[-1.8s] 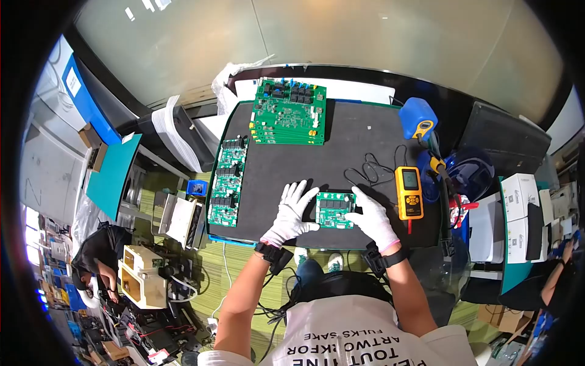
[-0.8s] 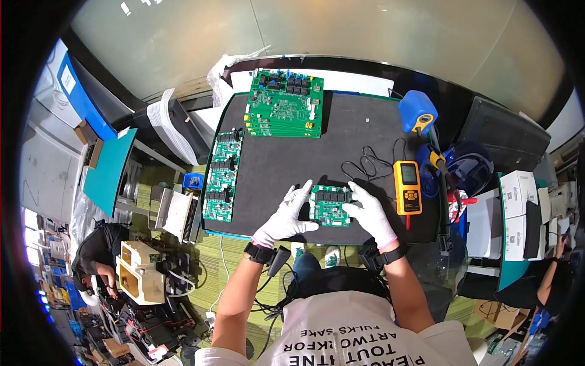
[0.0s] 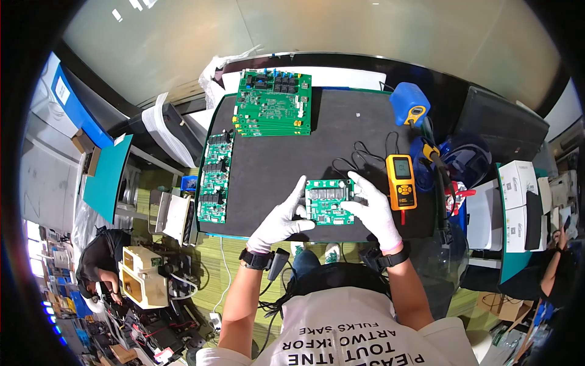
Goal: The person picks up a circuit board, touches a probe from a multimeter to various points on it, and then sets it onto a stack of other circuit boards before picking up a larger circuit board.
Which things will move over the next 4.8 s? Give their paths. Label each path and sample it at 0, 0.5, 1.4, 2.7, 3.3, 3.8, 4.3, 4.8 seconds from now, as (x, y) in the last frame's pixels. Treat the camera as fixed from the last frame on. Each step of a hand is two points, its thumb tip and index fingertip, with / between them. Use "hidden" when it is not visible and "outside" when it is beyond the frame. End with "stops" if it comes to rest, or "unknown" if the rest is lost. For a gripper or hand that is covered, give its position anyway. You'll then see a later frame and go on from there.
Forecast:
thin probe with black cable: hidden hidden hidden hidden hidden (359, 179) (346, 180) (344, 189)
left hand: (315, 227)/(302, 177) (316, 229)/(300, 176) (315, 229)/(301, 178) (307, 225)/(302, 192) (310, 206)/(313, 193) (309, 202)/(311, 191) (347, 199)/(342, 190) (338, 211)/(334, 210)
right hand: (344, 206)/(349, 174) (344, 206)/(352, 170) (359, 195)/(351, 176) (354, 194)/(357, 186) (375, 192)/(380, 189) (360, 176)/(352, 175) (346, 183)/(340, 181) (336, 201)/(335, 198)

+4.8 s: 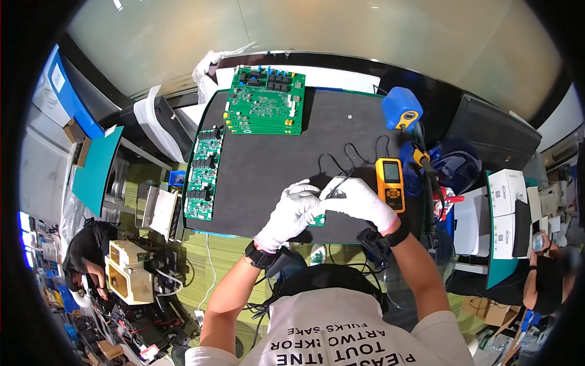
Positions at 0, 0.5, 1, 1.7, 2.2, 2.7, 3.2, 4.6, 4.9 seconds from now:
thin probe with black cable: (333, 191) (316, 171) (305, 172) (303, 174) (302, 173) (302, 173) (303, 173) (315, 173) (317, 173)
left hand: (326, 212)/(322, 211) (292, 227)/(289, 181) (293, 227)/(289, 184) unknown
right hand: (324, 203)/(323, 199) (310, 179)/(310, 179) (297, 181)/(301, 181) (295, 185)/(300, 183) (295, 185)/(300, 183) (296, 183)/(300, 182) (297, 184)/(300, 183) (308, 183)/(313, 184) (309, 185)/(313, 184)

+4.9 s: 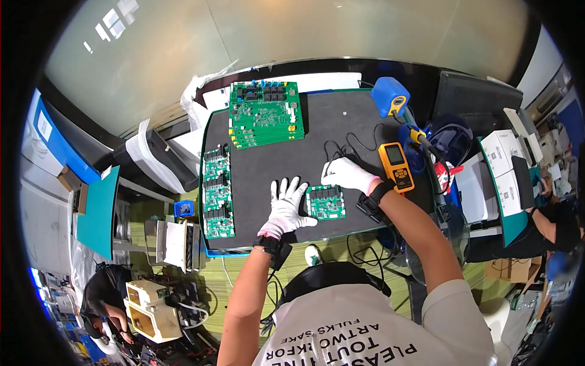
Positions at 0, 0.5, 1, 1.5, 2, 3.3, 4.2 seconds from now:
thin probe with black cable: (328, 169) (328, 170) (328, 171) (331, 170) (330, 170) (350, 172) (348, 177)
right hand: (323, 182)/(327, 181) (325, 184)/(326, 182) (323, 185)/(326, 182) (325, 183)/(327, 182) (326, 184)/(328, 182) (342, 184)/(343, 183) (341, 189)/(342, 187)

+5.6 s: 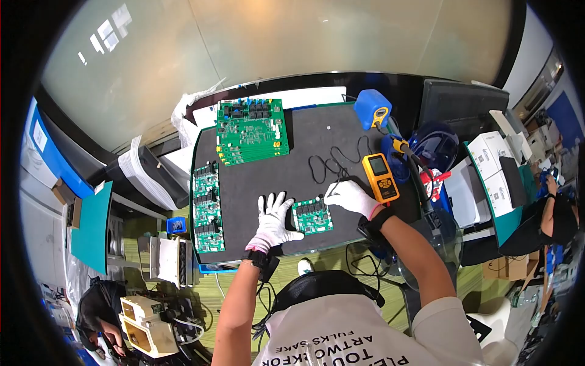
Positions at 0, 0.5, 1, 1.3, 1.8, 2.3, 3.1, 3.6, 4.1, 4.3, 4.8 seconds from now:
thin probe with black cable: (334, 188) (333, 192) (332, 193) (332, 193) (331, 193) (336, 194) (334, 196) (332, 196) (335, 196) stops

